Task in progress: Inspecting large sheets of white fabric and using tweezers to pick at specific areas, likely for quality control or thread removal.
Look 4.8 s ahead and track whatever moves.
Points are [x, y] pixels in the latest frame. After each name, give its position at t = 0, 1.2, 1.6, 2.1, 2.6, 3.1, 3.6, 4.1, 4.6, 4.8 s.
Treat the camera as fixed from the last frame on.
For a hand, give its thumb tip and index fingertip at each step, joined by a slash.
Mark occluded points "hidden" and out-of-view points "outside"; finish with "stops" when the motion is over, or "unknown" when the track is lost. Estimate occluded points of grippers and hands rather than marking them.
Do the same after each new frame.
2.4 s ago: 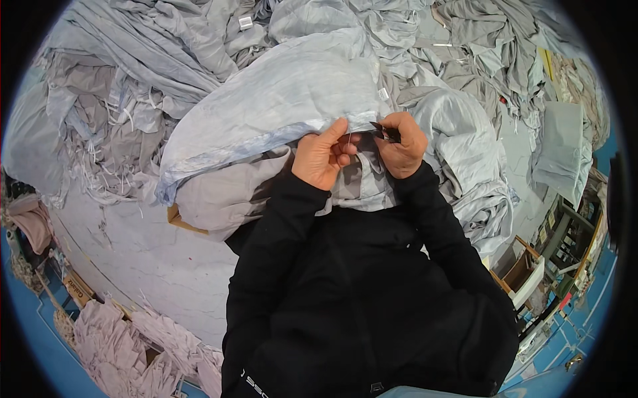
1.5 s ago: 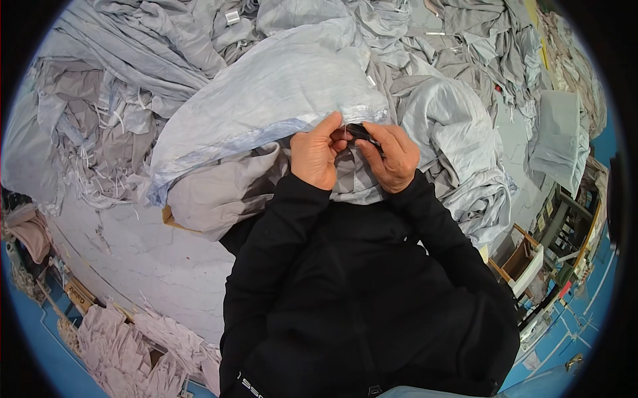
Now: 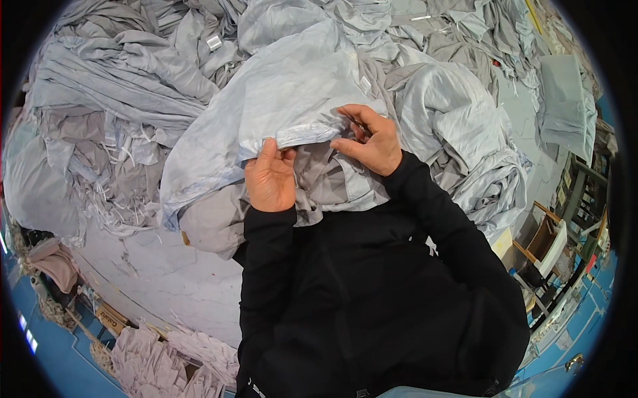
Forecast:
black thread snips: [357, 125] [360, 135] [335, 130] [394, 114] [403, 129] [388, 116] [359, 112] [359, 89] [356, 93] [351, 107]
pale blue and grey fabric sheet: [297, 114] [295, 123] [293, 121] [295, 123] [299, 118] [302, 117] [286, 117] [274, 109] [272, 103] [269, 103]
left hand: [268, 140]/[269, 133] [272, 140]/[274, 134] [274, 141]/[276, 136] [277, 144]/[281, 142] [274, 146]/[279, 150] [266, 147]/[268, 149] [175, 159]/[177, 153] [186, 153]/[186, 158] [294, 122]/[276, 113] [291, 116]/[280, 112]
right hand: [337, 141]/[341, 114] [342, 153]/[349, 150] [332, 138]/[340, 137] [371, 131]/[377, 135] [381, 140]/[390, 143] [369, 123]/[370, 125] [350, 120]/[353, 113] [349, 98]/[357, 94] [341, 101]/[346, 96] [335, 115]/[338, 107]

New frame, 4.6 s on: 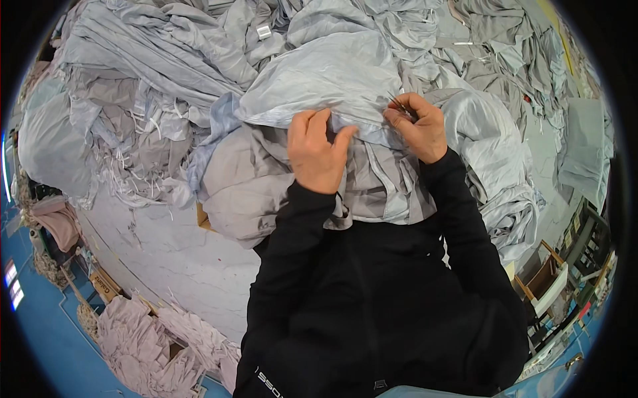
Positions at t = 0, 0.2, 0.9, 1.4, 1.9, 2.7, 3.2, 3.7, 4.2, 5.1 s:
black thread snips: [404, 109] [399, 123] [359, 133] [332, 134] [411, 103] [349, 114] [355, 114] [348, 133] [337, 127] [412, 120]
pale blue and grey fabric sheet: [321, 102] [319, 103] [315, 110] [314, 110] [319, 113] [308, 107] [310, 109] [312, 109] [312, 109] [325, 118]
left hand: [343, 126]/[329, 114] [340, 120]/[330, 113] [308, 134]/[306, 136] [313, 141]/[312, 144] [175, 211]/[177, 212] [322, 125]/[317, 117] [316, 126]/[317, 125] [324, 139]/[321, 138] [327, 141]/[324, 140] [189, 240]/[186, 240]
right hand: [388, 114]/[393, 110] [383, 127]/[387, 120] [353, 143]/[349, 120] [339, 143]/[335, 125] [405, 116]/[407, 96] [340, 121]/[341, 108] [343, 122]/[343, 110] [356, 142]/[350, 120] [350, 133]/[339, 115] [400, 128]/[403, 109]

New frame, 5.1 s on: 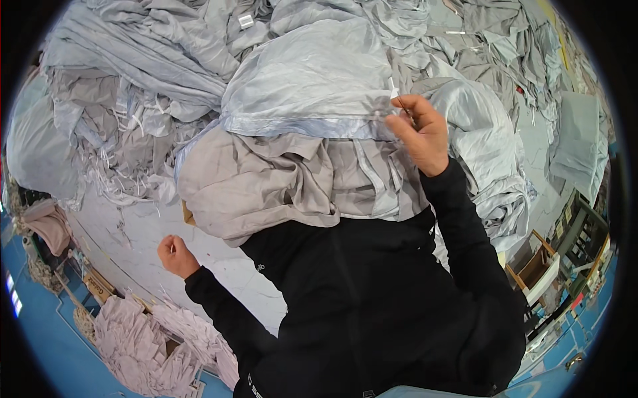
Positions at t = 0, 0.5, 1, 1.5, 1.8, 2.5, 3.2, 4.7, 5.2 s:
black thread snips: [403, 109] [374, 113] [375, 119] [370, 110] [361, 122] [418, 114] [507, 136] [429, 61] [447, 65]
pale blue and grey fabric sheet: [309, 107] [301, 96] [290, 89] [294, 98] [298, 110] [323, 106] [348, 109] [327, 102] [340, 94]
left hand: [176, 238]/[172, 238] [333, 138]/[331, 123] [353, 123]/[354, 112] [284, 115]/[295, 117] [253, 132]/[264, 129] [170, 206]/[145, 209] [301, 120]/[307, 95] [286, 131]/[282, 124] [276, 125]/[276, 130]
right hand: [389, 118]/[392, 98] [357, 115]/[370, 118] [364, 124]/[372, 121] [362, 127]/[365, 99] [353, 127]/[353, 107] [407, 112]/[397, 116] [476, 136]/[483, 133] [433, 51]/[428, 48] [430, 61]/[428, 49]

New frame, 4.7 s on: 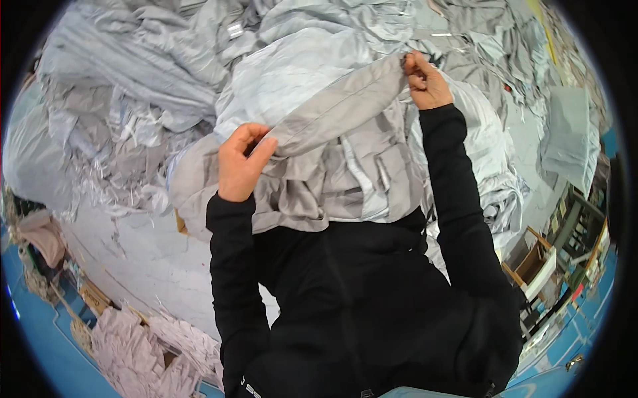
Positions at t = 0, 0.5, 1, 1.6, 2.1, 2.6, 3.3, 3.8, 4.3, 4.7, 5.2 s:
black thread snips: [414, 66] [431, 68] [420, 57] [352, 50] [349, 51] [373, 58] hidden hidden [331, 79] [376, 46] [365, 46]
pale blue and grey fabric sheet: [314, 109] [326, 101] [321, 95] [309, 87] [328, 88] [320, 98] [329, 108] [330, 108] [330, 96] [330, 86] [333, 86]
left hand: [274, 139]/[270, 133] [264, 134]/[264, 139] [199, 159]/[201, 161] [290, 105]/[283, 86] [328, 79]/[325, 73] [308, 77]/[301, 82] [324, 96]/[311, 76] [322, 97]/[309, 79] unknown
right hand: [418, 55]/[412, 52] [415, 65]/[412, 54] [400, 53]/[397, 53] [338, 48]/[344, 48] [337, 52]/[341, 52] [367, 62]/[368, 41] [351, 84]/[336, 63] [347, 86]/[329, 65] [346, 86]/[328, 70] [369, 44]/[360, 37] [346, 52]/[347, 60]

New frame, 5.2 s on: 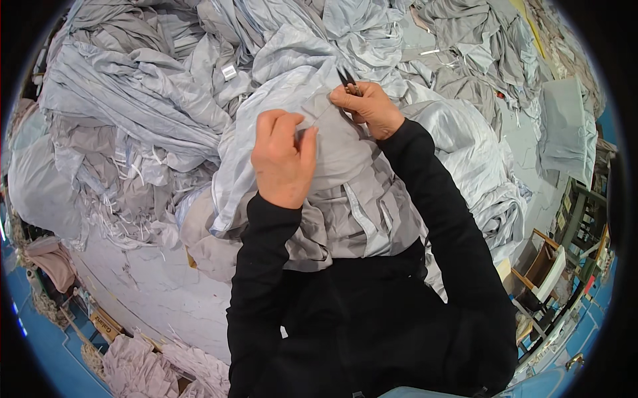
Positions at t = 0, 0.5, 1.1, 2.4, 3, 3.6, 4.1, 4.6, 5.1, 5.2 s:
black thread snips: [350, 85] [352, 91] [346, 113] [329, 117] [326, 111] [329, 113] [383, 96] [353, 94] [394, 78] [404, 79]
pale blue and grey fabric sheet: [321, 134] [332, 137] [312, 151] [314, 170] [323, 168] [333, 164] [295, 153] [276, 163] [256, 177] [248, 189]
left hand: [313, 133]/[301, 120] [321, 109]/[314, 111] [300, 136]/[302, 139] [296, 104]/[303, 107] [304, 103]/[310, 102] [314, 108]/[320, 110] [194, 170]/[202, 159] [180, 264]/[174, 263] [234, 207]/[218, 190] [240, 196]/[231, 187]
right hand: [331, 94]/[333, 101] [332, 102]/[331, 110] [322, 120]/[324, 127] [341, 123]/[328, 105] [340, 119]/[330, 102] [345, 120]/[338, 109] [378, 103]/[380, 87] [340, 103]/[340, 102] [376, 88]/[380, 85] [387, 87]/[392, 84]

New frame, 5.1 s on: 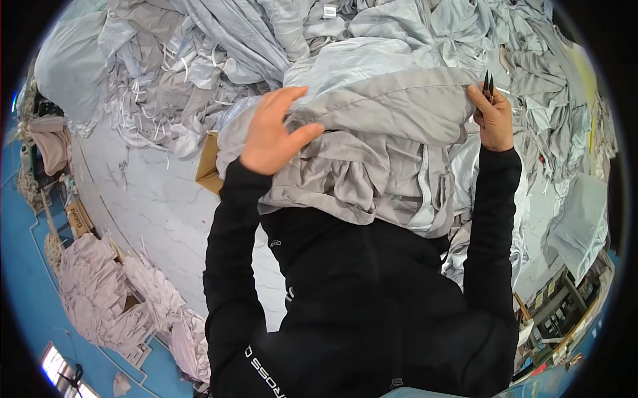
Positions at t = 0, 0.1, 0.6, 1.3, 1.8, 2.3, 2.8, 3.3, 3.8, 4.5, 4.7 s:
black thread snips: [488, 90] [496, 94] [483, 110] [429, 102] [428, 103] [428, 104] [412, 105] [433, 104] [424, 107] [420, 110] [413, 106]
pale blue and grey fabric sheet: [354, 99] [358, 99] [393, 95] [414, 106] [413, 105] [414, 113] [410, 114] [417, 107] [414, 113] [405, 112] [405, 112]
left hand: [308, 120]/[300, 96] [320, 113]/[314, 101] [375, 96]/[374, 87] [393, 99]/[390, 97] [403, 109]/[402, 97] [390, 103]/[393, 101] [387, 105]/[389, 101] [400, 110]/[399, 106] [396, 106]/[394, 103] [381, 98]/[381, 100] [388, 101]/[387, 104]
right hand: [472, 89]/[475, 89] [480, 93]/[484, 93] [475, 100]/[476, 95] [419, 104]/[416, 91] [418, 105]/[416, 92] [421, 110]/[420, 92] [416, 117]/[419, 99] [431, 109]/[434, 95] [422, 114]/[424, 97] stops

